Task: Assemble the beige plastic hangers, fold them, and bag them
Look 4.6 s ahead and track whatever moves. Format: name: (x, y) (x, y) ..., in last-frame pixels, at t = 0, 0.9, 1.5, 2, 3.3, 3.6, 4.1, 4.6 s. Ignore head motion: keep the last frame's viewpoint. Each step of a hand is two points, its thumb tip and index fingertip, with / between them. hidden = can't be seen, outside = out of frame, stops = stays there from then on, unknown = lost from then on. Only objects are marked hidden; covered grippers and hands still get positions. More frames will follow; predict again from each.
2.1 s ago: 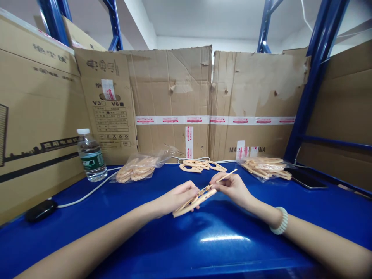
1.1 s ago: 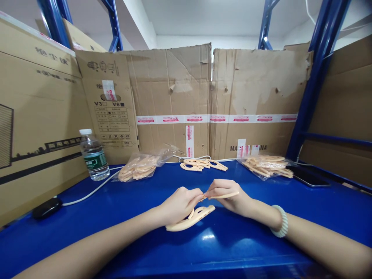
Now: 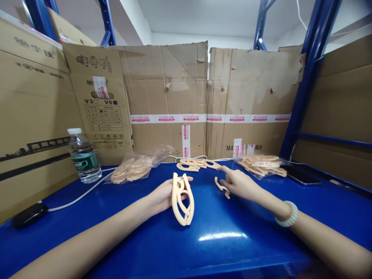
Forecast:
beige folding hanger body: (182, 200) (187, 197) (187, 190) (186, 191) (181, 187) (180, 186) (182, 187) (189, 195)
beige notched hanger end piece: (222, 188) (222, 188) (222, 188) (222, 188) (222, 188) (219, 177) stops
beige curved hanger arm: (190, 198) (196, 185) (221, 176) (223, 177) (213, 186) (213, 186) (211, 179) (209, 178)
beige notched hanger end piece: (181, 186) (184, 182) (181, 178) (179, 177) (174, 176) (174, 175) (175, 175) (187, 177)
beige hanger hook: (184, 201) (193, 192) (197, 182) (195, 181) (188, 179) (188, 179) (189, 180) (199, 187)
left hand: (185, 184)/(192, 179) (192, 198)/(197, 189) (195, 181)/(196, 193) (191, 179)/(190, 191) (181, 176)/(183, 185) (181, 176)/(183, 184) (184, 182)/(184, 184) (196, 190)/(195, 181)
right hand: (221, 182)/(215, 173) (201, 209)/(199, 210) (209, 191)/(208, 195) (209, 193)/(209, 200) (225, 199)/(220, 192) (220, 187)/(218, 185) (214, 193)/(213, 194) (212, 202)/(198, 191)

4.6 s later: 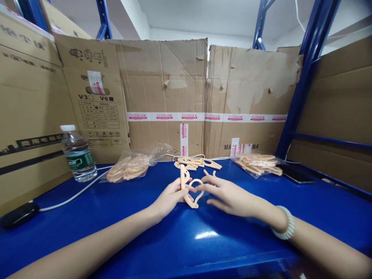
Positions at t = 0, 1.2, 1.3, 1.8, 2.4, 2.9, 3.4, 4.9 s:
beige folding hanger body: (187, 194) (185, 186) (185, 187) (192, 198) (192, 198) (176, 209) (181, 202) (189, 192)
beige notched hanger end piece: (184, 176) (218, 189) (221, 194) (218, 208) (219, 212) (205, 187) (220, 175) hidden
beige hanger hook: (197, 186) (189, 204) (189, 208) hidden hidden (179, 216) (185, 198) (205, 185)
left hand: (194, 189)/(193, 180) (188, 184)/(191, 182) (189, 186)/(193, 184) (194, 200)/(192, 199) (195, 199)/(187, 203) (191, 190)/(185, 196) (185, 175)/(185, 187) (187, 186)/(190, 171)
right hand: (209, 200)/(196, 190) (208, 179)/(212, 177) (207, 181)/(209, 182) (200, 198)/(203, 203) (199, 200)/(205, 209) (205, 187)/(210, 197) (219, 174)/(217, 177) (202, 207)/(203, 203)

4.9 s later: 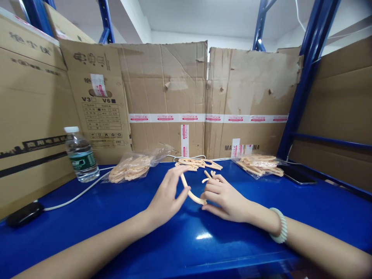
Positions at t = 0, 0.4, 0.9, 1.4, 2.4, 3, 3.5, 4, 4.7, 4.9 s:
beige folding hanger body: (189, 192) (186, 198) (182, 194) (184, 188) (181, 180) stops
beige notched hanger end piece: (213, 174) (213, 174) (213, 174) (213, 174) (213, 174) (213, 174) (213, 174) (213, 174) (218, 179) (219, 182)
beige hanger hook: (205, 186) (204, 202) (206, 204) (200, 185) (197, 183) stops
left hand: (188, 187)/(190, 172) (198, 206)/(196, 209) (194, 209)/(195, 216) (194, 206)/(199, 207) (187, 196)/(194, 197) stops
right hand: (202, 207)/(204, 203) (200, 213)/(204, 206) (200, 214)/(202, 213) (202, 197)/(200, 195) (291, 160)/(295, 162) unknown

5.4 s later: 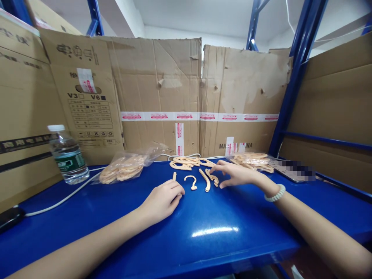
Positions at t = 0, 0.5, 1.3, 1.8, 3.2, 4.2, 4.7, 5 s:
beige folding hanger body: (207, 163) (207, 163) (208, 163) (205, 162) (216, 159) (190, 190) (182, 180) (182, 190)
beige notched hanger end piece: hidden hidden hidden hidden hidden (202, 178) (199, 162) (214, 163)
beige curved hanger arm: hidden hidden hidden hidden hidden (196, 199) (201, 182) (198, 186)
left hand: (179, 194)/(184, 198) (176, 192)/(180, 195) (189, 205)/(193, 202) (187, 204)/(193, 202) (186, 203)/(192, 203) (188, 187)/(184, 186) (173, 169)/(170, 172) (179, 176)/(175, 183)
right hand: (221, 188)/(210, 175) (215, 186)/(214, 186) (217, 166)/(215, 166) (215, 168)/(211, 166) (224, 157)/(225, 155) (198, 178)/(197, 172) (205, 167)/(208, 171) (203, 172)/(207, 171)

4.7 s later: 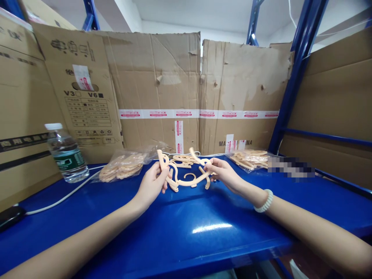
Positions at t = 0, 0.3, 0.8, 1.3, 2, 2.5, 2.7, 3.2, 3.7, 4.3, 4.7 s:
beige folding hanger body: (180, 177) (180, 187) (178, 201) (174, 211) (172, 220) (170, 216) (171, 205) (169, 201) (173, 198) (180, 197) (182, 187)
beige notched hanger end piece: (198, 159) (213, 160) (209, 168) (205, 181) (207, 205) (208, 204) (201, 166) (217, 171) stops
beige curved hanger arm: (200, 179) (196, 183) (191, 190) (184, 201) (181, 210) (177, 206) (175, 196) (171, 198) (176, 198) (182, 193) (192, 197)
left hand: (172, 167)/(168, 170) (177, 173)/(174, 180) (192, 197)/(180, 197) (191, 193)/(190, 197) (189, 194)/(181, 209) (188, 190)/(181, 205) (186, 183)/(186, 196) (185, 181)/(186, 186) (181, 180)/(184, 178) (180, 174)/(187, 181) (185, 179)/(184, 187)
right hand: (204, 164)/(207, 168) (202, 169)/(206, 168) (195, 185)/(199, 181) (196, 187)/(194, 192) (197, 198)/(196, 202) (198, 194)/(195, 197) (206, 167)/(203, 170) (221, 170)/(216, 167) (216, 166)/(213, 165) (188, 210)/(186, 211) (195, 197)/(191, 195)

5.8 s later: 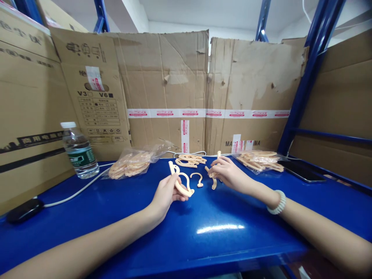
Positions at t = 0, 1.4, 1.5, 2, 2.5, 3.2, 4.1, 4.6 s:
beige folding hanger body: (181, 182) (188, 187) (189, 189) (187, 188) (189, 188) (190, 195) (188, 199) (188, 198)
beige curved hanger arm: (217, 164) (209, 170) stops
left hand: (182, 171)/(181, 183) (192, 177)/(191, 181) (192, 178)/(192, 182) (190, 177)/(193, 177) (190, 179)/(196, 178) (193, 193)/(196, 186) (190, 193)/(189, 193) (193, 193)/(189, 192)
right hand: (214, 174)/(209, 177) (205, 196)/(193, 191) (203, 200)/(192, 196) (204, 198)/(200, 199) (206, 185)/(199, 176) (201, 190)/(203, 195) (199, 193)/(208, 204) (202, 192)/(212, 204)

